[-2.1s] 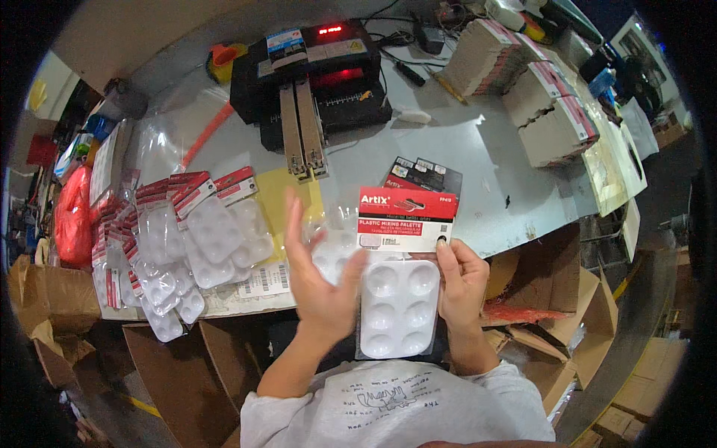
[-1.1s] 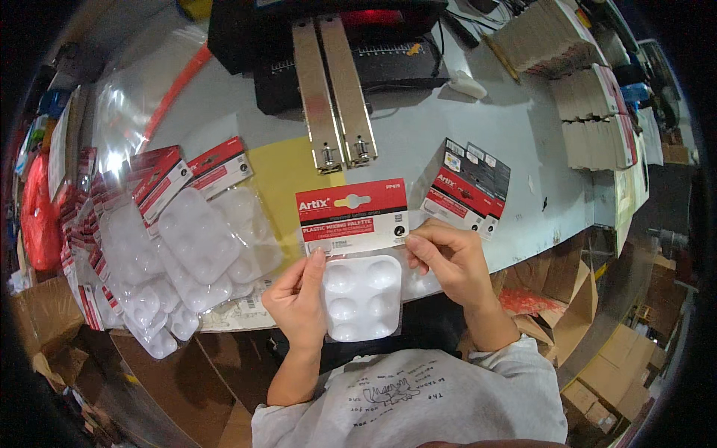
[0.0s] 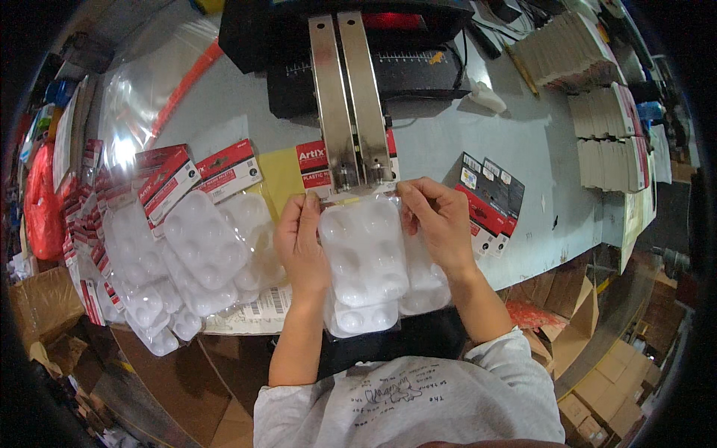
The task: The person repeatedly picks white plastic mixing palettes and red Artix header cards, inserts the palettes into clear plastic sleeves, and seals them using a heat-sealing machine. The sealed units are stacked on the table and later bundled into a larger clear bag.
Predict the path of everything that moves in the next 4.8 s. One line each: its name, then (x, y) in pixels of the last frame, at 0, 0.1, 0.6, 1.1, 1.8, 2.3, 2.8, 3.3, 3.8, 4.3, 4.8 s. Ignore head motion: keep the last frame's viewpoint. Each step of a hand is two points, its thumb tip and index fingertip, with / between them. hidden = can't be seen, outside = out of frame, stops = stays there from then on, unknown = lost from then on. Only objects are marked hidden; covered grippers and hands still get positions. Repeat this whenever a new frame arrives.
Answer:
bagged white palette with red header card: (357, 227) (352, 235) (220, 244) (236, 251) (236, 251) (236, 251) (236, 251) (236, 251) (236, 251) hidden hidden
white palette in clear sleeve: (365, 316) (365, 316) (365, 316) (374, 290) (403, 283) (398, 319) (386, 315) (374, 307) (363, 263) (279, 260) (204, 245)
red Artix header card: (482, 199) (482, 199) (465, 200) (478, 198) (491, 222) (421, 238) (408, 256) (369, 236) (346, 177) (248, 178) (203, 176)
left hand: (309, 198)/(322, 214) (293, 201)/(307, 209) (269, 253)/(235, 226) (382, 263)/(336, 253) (410, 256)/(393, 253) (375, 283)/(368, 281) (369, 272)/(370, 270) (319, 260)/(331, 257) (306, 206)/(315, 214) (215, 216)/(221, 210) (270, 248)/(250, 219)
right hand: (405, 188)/(395, 202) (432, 184)/(423, 194) (442, 239)/(477, 161) (458, 200)/(473, 170) (481, 218)/(489, 205) (411, 248)/(422, 232) (400, 267)/(408, 242) (420, 261)/(413, 262) (401, 196)/(394, 204) (504, 176)/(482, 190) (468, 251)/(492, 167)

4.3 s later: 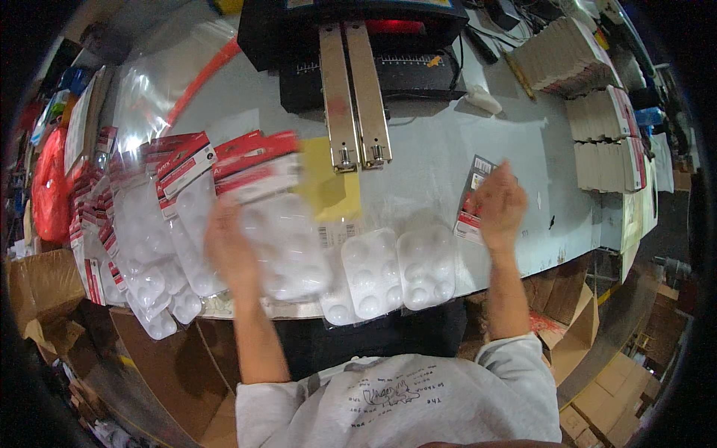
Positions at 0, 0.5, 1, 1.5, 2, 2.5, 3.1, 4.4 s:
white palette in clear sleeve: (282, 244) (212, 224) (291, 187) stops
white palette in clear sleeve: (373, 272) (373, 272) (361, 286) (382, 298) (394, 300) (387, 306) (362, 300) (249, 246)
red Artix header card: (258, 166) (217, 159) (262, 131) stops
red Artix header card: (476, 199) (483, 203) (497, 219) (516, 194) (461, 241) (411, 249) (364, 226) (229, 181)
red Artix header card: hidden hidden hidden (493, 184) (493, 184) (493, 184) (493, 184) (515, 182)
left hand: (224, 200)/(230, 196) (274, 234)/(257, 206) (319, 245)/(323, 248) (365, 262)/(381, 253) (388, 267)/(398, 256) (372, 267)/(374, 269) (315, 246)/(328, 253) (395, 243)/(389, 242)
right hand: (497, 170)/(477, 185) (466, 248)/(489, 166) (481, 231)/(498, 199) (503, 198)/(521, 172) (449, 250)/(459, 216) (405, 266)/(412, 236) (415, 250)/(410, 257) (497, 184)/(514, 161)

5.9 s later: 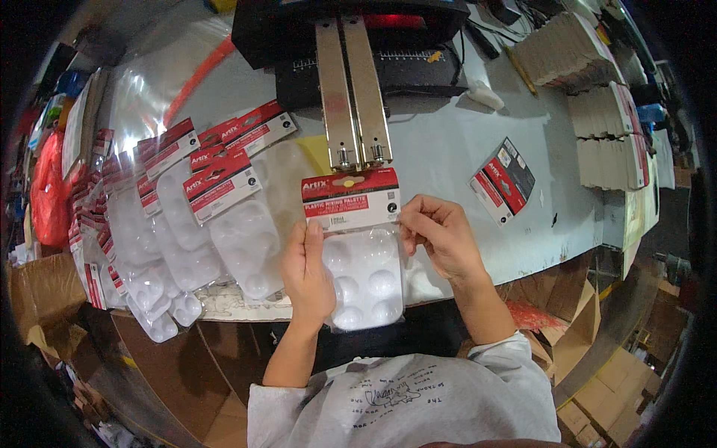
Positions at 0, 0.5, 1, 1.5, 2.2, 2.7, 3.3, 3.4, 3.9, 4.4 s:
white palette in clear sleeve: (364, 278) (362, 267) (358, 240) (218, 244) stops
white palette in clear sleeve: (337, 272) (337, 272) (337, 272) (337, 272) (373, 315) (369, 307) (371, 289) (371, 291) (362, 268) (365, 258)
red Artix header card: (352, 199) (351, 187) (346, 155) (200, 173) stops
red Artix header card: (503, 181) (503, 181) (503, 181) (497, 176) (389, 233) (384, 243) (377, 220) (374, 219) (354, 192) (346, 182)
left hand: (313, 222)/(327, 225) (314, 210)/(326, 221) (309, 188)/(322, 194) (294, 253)/(273, 246) (354, 283)/(343, 283) (362, 267)/(367, 274) (323, 248)/(332, 251) (320, 249)/(331, 250) (314, 218)/(329, 229) (314, 204)/(327, 217)
right hand: (404, 216)/(401, 225) (404, 203)/(397, 208) (398, 175)/(391, 182) (487, 189)/(513, 153) (391, 256)/(396, 209) (388, 265)/(397, 232) (415, 246)/(413, 249) (415, 245)/(412, 248) (405, 212)/(402, 217) (402, 193)/(400, 202)

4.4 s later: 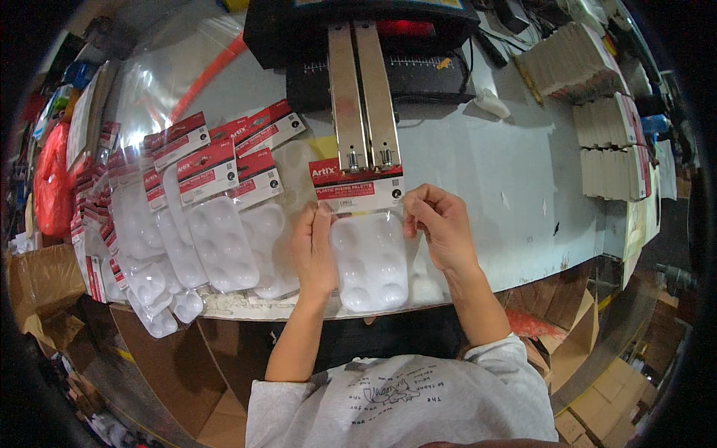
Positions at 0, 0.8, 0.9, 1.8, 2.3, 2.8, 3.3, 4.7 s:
white palette in clear sleeve: (295, 177) (305, 197) (303, 196) hidden hidden hidden hidden hidden
white palette in clear sleeve: (370, 261) (236, 269) (223, 271) hidden hidden hidden hidden hidden
red Artix header card: (356, 185) (239, 177) (222, 188) hidden hidden hidden hidden hidden
stack of packaged palettes: hidden hidden hidden (247, 210) (249, 187) (271, 214) (230, 243) (277, 255)
left hand: (320, 205)/(332, 219) (236, 239)/(216, 221) (207, 238)/(189, 223) (237, 227)/(223, 193) (248, 300)/(168, 220) (264, 285)/(226, 208) (283, 287)/(248, 255) (308, 328)/(207, 241)
right hand: (408, 198)/(405, 207) (357, 212)/(356, 211) (349, 215)/(349, 212) (258, 231)/(278, 185) (290, 286)/(290, 205) (287, 277)/(290, 193) (295, 226)/(290, 217) (332, 331)/(293, 217)

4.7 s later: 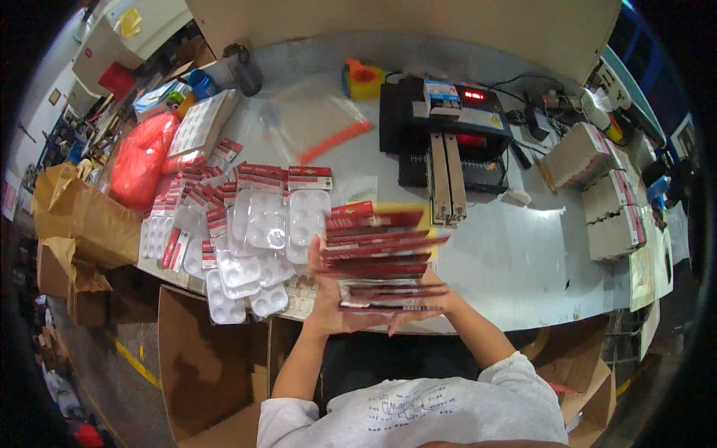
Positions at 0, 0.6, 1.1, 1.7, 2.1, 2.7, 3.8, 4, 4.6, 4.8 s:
stack of packaged palettes: (379, 267) (396, 254) (365, 213) (354, 242) (339, 230) (379, 258) (386, 255) (402, 276) (340, 240) (305, 200)
bagged white palette with red header card: (309, 209) (309, 209) (316, 193) hidden hidden hidden hidden hidden hidden hidden
left hand: (386, 325)/(336, 241) (398, 303)/(368, 240) (335, 225)/(299, 206) (356, 277)/(319, 234) (349, 283)/(325, 232) (385, 322)/(355, 260) (388, 316)/(382, 254) (399, 310)/(379, 251) (358, 289)/(334, 242) (306, 212)/(302, 204)
right hand: (396, 342)/(393, 245) (386, 303)/(385, 258) (362, 221)/(372, 223) (370, 263)/(387, 228) (367, 239)/(365, 226) (398, 319)/(386, 270) (406, 319)/(386, 278) (409, 317)/(395, 293) (354, 299)/(349, 235) (308, 218)/(310, 202)

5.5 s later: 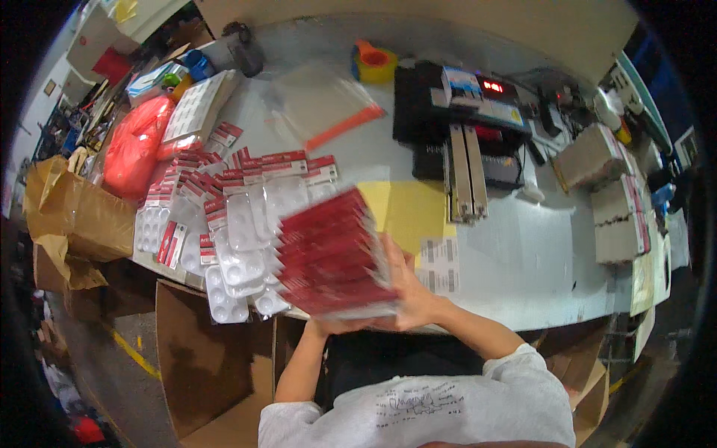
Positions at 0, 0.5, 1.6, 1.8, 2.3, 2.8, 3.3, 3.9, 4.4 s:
stack of packaged palettes: (336, 263) (329, 293) (316, 315) (309, 320) (301, 331) (299, 294) hidden hidden hidden
large clear bag with red strip: (325, 105) (325, 105) (325, 105) (325, 105) (325, 105) (325, 105) (322, 106) (345, 143) (346, 213)
left hand: (342, 302)/(356, 268) (329, 299)/(353, 279) (319, 320)/(331, 297) (317, 320)/(328, 297) (312, 320)/(319, 297) (320, 305)/(322, 282) unknown
right hand: (375, 327)/(376, 252) (351, 361)/(359, 341) (346, 379)/(364, 314) (344, 381)/(360, 322) (344, 379)/(369, 299) (353, 220)/(358, 198) (342, 159)/(329, 138) (380, 188)/(377, 183) (382, 248)/(383, 242)

